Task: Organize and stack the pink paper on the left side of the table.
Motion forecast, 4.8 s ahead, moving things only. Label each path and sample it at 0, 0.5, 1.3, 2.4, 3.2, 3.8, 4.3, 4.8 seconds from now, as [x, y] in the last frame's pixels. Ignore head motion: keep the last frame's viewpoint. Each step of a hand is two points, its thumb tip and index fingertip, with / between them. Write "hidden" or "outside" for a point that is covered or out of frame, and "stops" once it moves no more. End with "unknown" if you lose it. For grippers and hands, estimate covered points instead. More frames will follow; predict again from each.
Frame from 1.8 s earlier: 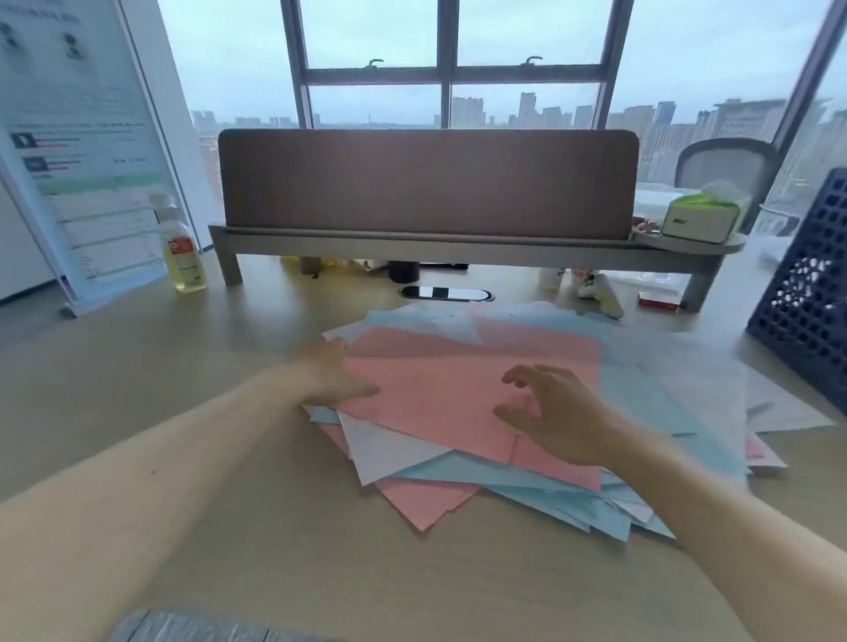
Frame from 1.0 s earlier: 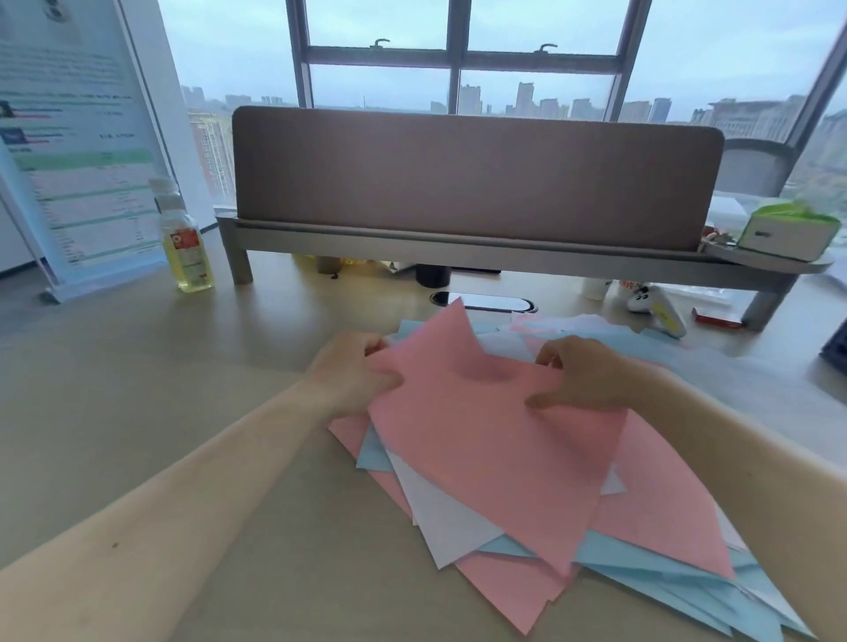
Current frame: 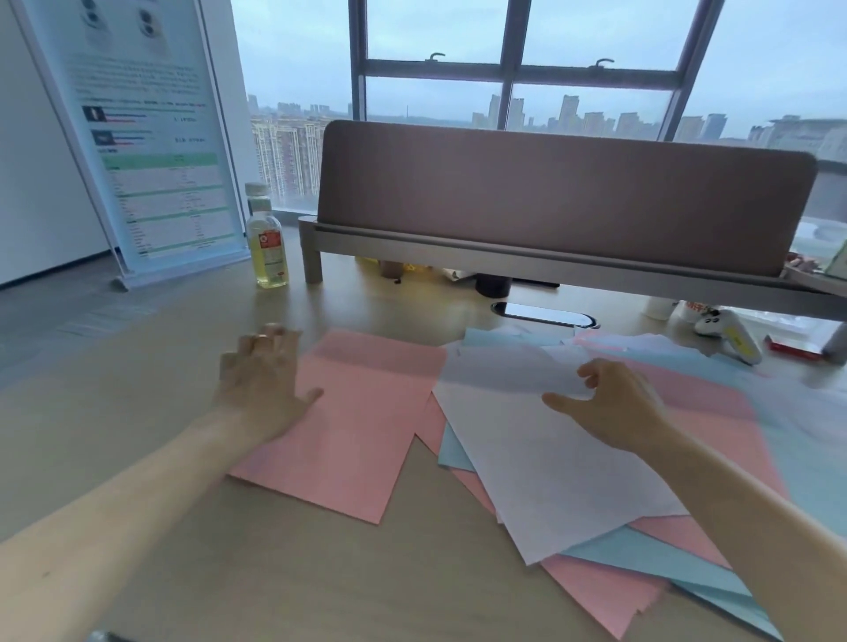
pink paper sheet: [351, 414] [313, 400] stops
bunch of white paper sheets: [543, 443] [545, 434] [513, 351] [178, 355] [195, 362] [182, 357] stops
pink paper sheet: [715, 430] [715, 430] [715, 430] [715, 430] [715, 430] [715, 430] [699, 459] [451, 366]
left hand: [324, 388]/[295, 330] [365, 407]/[347, 365] [462, 349]/[402, 339] [80, 334]/[76, 359] [197, 364]/[190, 349] [609, 434]/[574, 417] [630, 423]/[625, 429] [388, 342]/[393, 357]
right hand: [545, 395]/[579, 376] [557, 430]/[622, 420] [549, 362]/[566, 329] [222, 369]/[222, 364] [228, 362]/[243, 372] [648, 425]/[670, 427] [696, 472]/[737, 442] [515, 390]/[510, 392]

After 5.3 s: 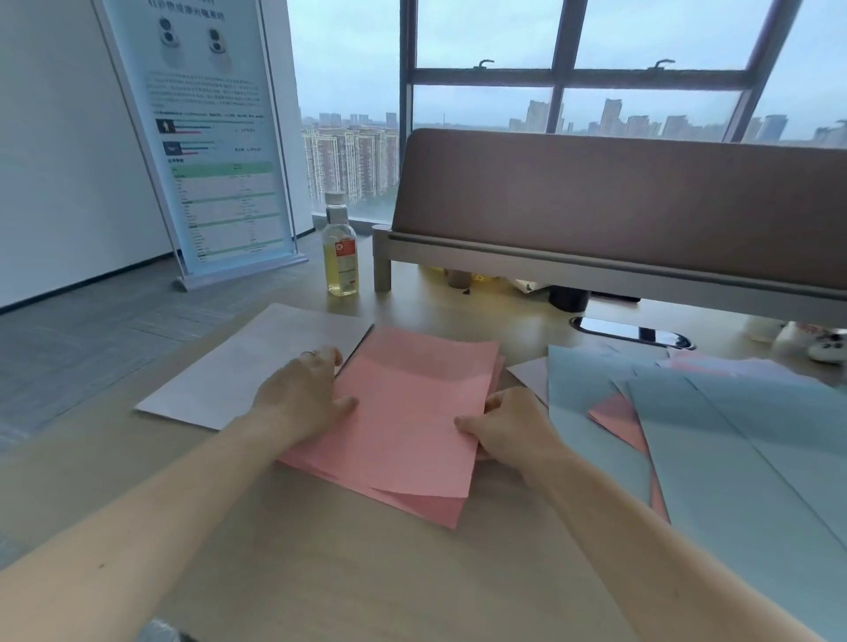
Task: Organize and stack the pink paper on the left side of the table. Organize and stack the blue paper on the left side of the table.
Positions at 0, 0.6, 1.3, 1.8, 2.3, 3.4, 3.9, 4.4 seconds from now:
pink paper sheet: [408, 408] [436, 376] [423, 374] stops
bunch of blue paper sheets: [754, 470] [754, 470] [754, 470] [662, 482] [649, 467] [637, 320] [502, 367] [396, 518]
left hand: [357, 397]/[342, 366] [404, 372]/[400, 362] [731, 449]/[704, 457] [714, 430]/[690, 411] [709, 440]/[690, 422] [659, 353]/[656, 334] [466, 381]/[485, 362] [327, 547]/[335, 478]
right hand: [458, 425]/[466, 430] [469, 398]/[493, 372] [789, 445]/[812, 433] [846, 526]/outside outside [820, 406]/[838, 374] [617, 407]/[603, 368] [396, 475]/[383, 467]

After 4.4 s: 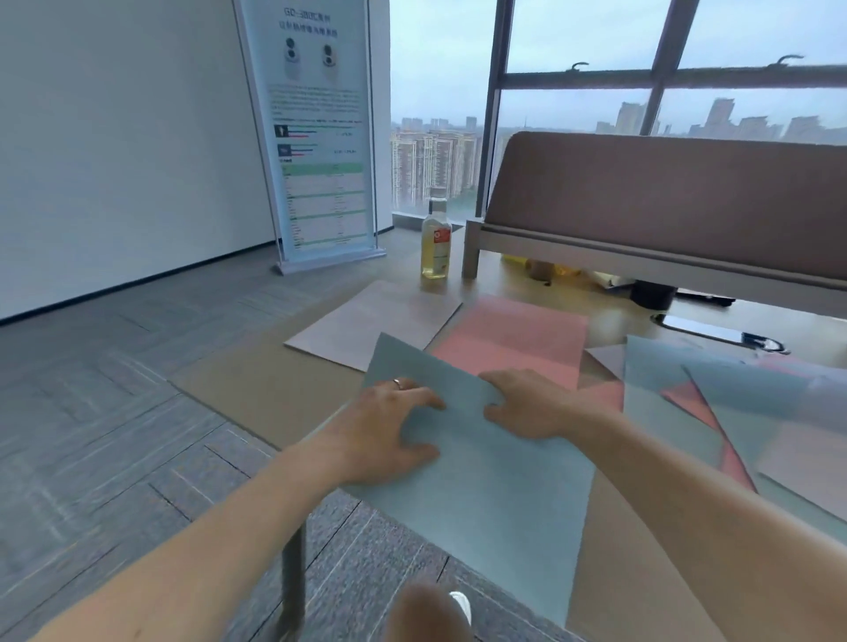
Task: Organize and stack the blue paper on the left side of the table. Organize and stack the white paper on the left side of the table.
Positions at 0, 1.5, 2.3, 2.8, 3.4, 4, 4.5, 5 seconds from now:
bunch of blue paper sheets: [470, 470] [447, 448] stops
white paper sheet: [810, 457] outside [740, 331] [407, 310] [383, 331] [393, 320] [401, 305] [401, 305]
left hand: [437, 448]/[443, 403] outside/[817, 440] [664, 335]/[665, 345] [361, 303]/[362, 309] [349, 319]/[337, 285] [378, 311]/[372, 296] [645, 360]/[630, 366] [822, 406]/[787, 413]
right hand: [488, 412]/[476, 406] outside [820, 405]/[799, 395] [453, 334]/[450, 333] [412, 332]/[433, 303] [413, 320]/[422, 314] [668, 385]/[681, 383] outside

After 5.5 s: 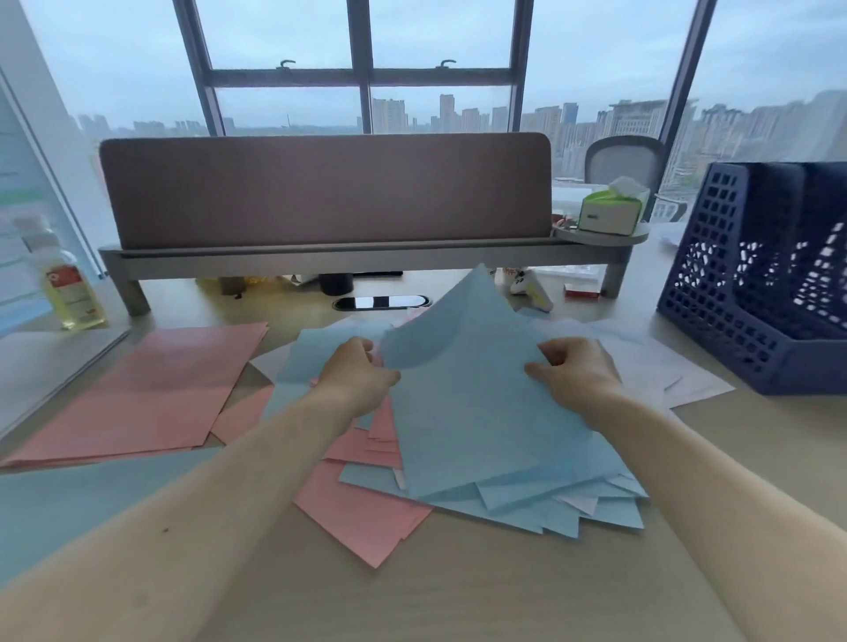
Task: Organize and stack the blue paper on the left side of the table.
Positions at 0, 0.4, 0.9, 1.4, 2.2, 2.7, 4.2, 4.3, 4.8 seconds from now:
bunch of blue paper sheets: [476, 390] [530, 404] [541, 405] [544, 398] [448, 363] [280, 343] outside outside [29, 521]
left hand: [398, 373]/[367, 346] [429, 377]/[428, 379] [483, 391]/[485, 387] [484, 379]/[482, 374] [405, 334]/[402, 324] [263, 361]/[229, 329] outside outside [358, 391]/[363, 388]
right hand: [530, 368]/[528, 359] [589, 382]/[596, 378] [582, 398]/[585, 391] [561, 409]/[597, 386] [490, 368]/[488, 342] [356, 359]/[353, 338] [113, 513]/[141, 464] [128, 500]/[152, 451] [442, 393]/[459, 372]

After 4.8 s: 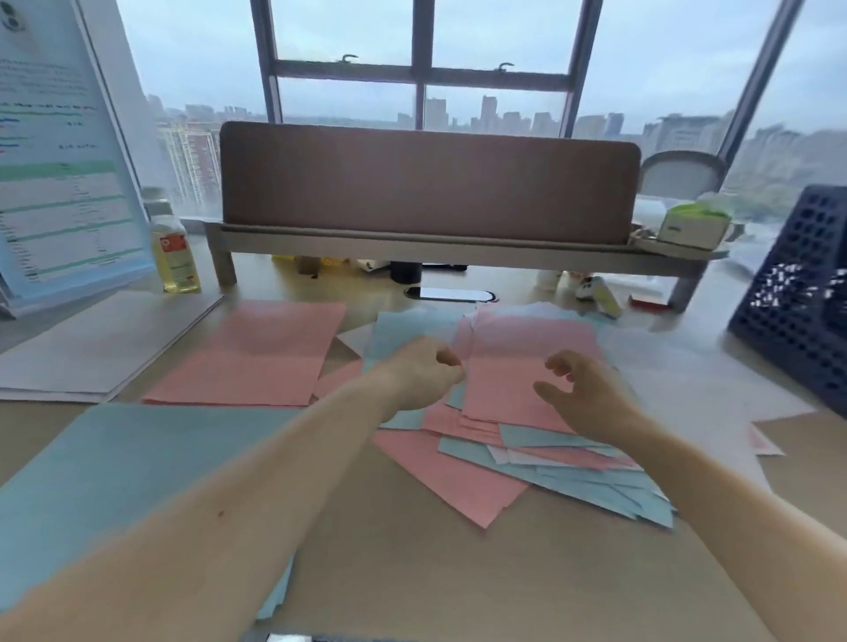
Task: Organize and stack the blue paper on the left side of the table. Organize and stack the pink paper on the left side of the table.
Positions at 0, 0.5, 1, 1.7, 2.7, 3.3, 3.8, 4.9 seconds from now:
pink paper sheet: [527, 368] [543, 375] [537, 364] [303, 312] [255, 346] stops
blue paper sheet: hidden [545, 368] [545, 368] [545, 368] [545, 368] [545, 368] [543, 382] [533, 384]
left hand: [463, 370]/[462, 369] [489, 354]/[487, 359] [484, 357]/[486, 357] [227, 329]/[242, 329] [196, 358]/[196, 348] [485, 362]/[479, 367] [481, 360]/[479, 359] [482, 382]/[458, 350]
right hand: [536, 382]/[548, 364] [595, 378]/[612, 366] [593, 389]/[588, 383] [365, 338]/[366, 347] [304, 357]/[321, 353] [554, 373]/[571, 369] [598, 403]/[626, 380] [597, 389]/[624, 390]

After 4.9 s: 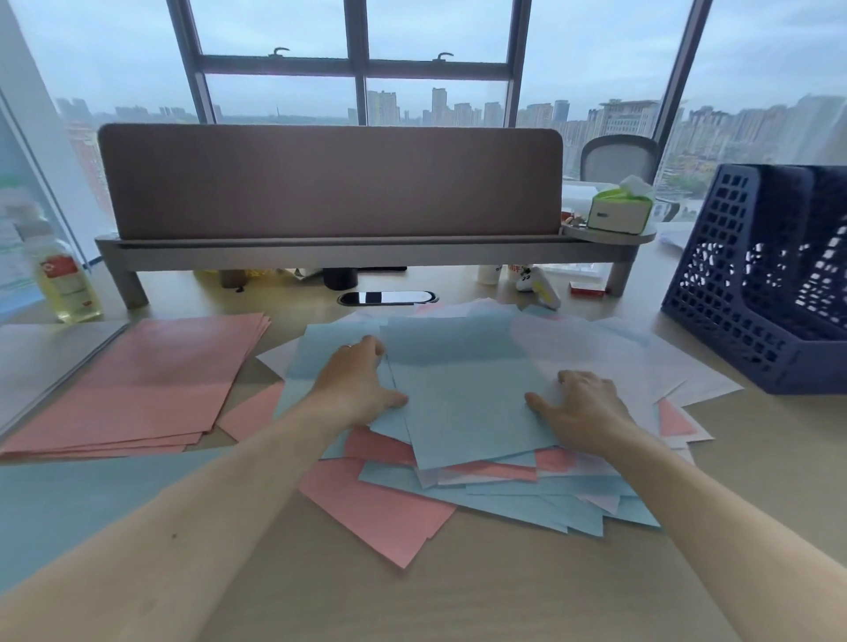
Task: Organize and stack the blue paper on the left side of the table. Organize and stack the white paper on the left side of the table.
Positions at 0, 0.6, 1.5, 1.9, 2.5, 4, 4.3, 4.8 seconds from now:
blue paper sheet: [466, 390] [478, 394] [110, 534] [30, 579] [58, 565] stops
white paper sheet: [589, 357] [589, 357] [589, 357] [589, 357] [589, 357] [467, 318] [234, 339] outside
left hand: [408, 395]/[383, 363] [438, 383]/[432, 382] outside outside [53, 485]/[33, 454] [377, 357]/[387, 362] [165, 374]/[182, 384] outside
right hand: [529, 390]/[559, 387] [521, 404]/[559, 367] [242, 434]/[216, 433] [215, 463]/[225, 432] [236, 434]/[265, 400] [518, 364]/[518, 371] [345, 371]/[345, 392] [100, 384]/[110, 397]

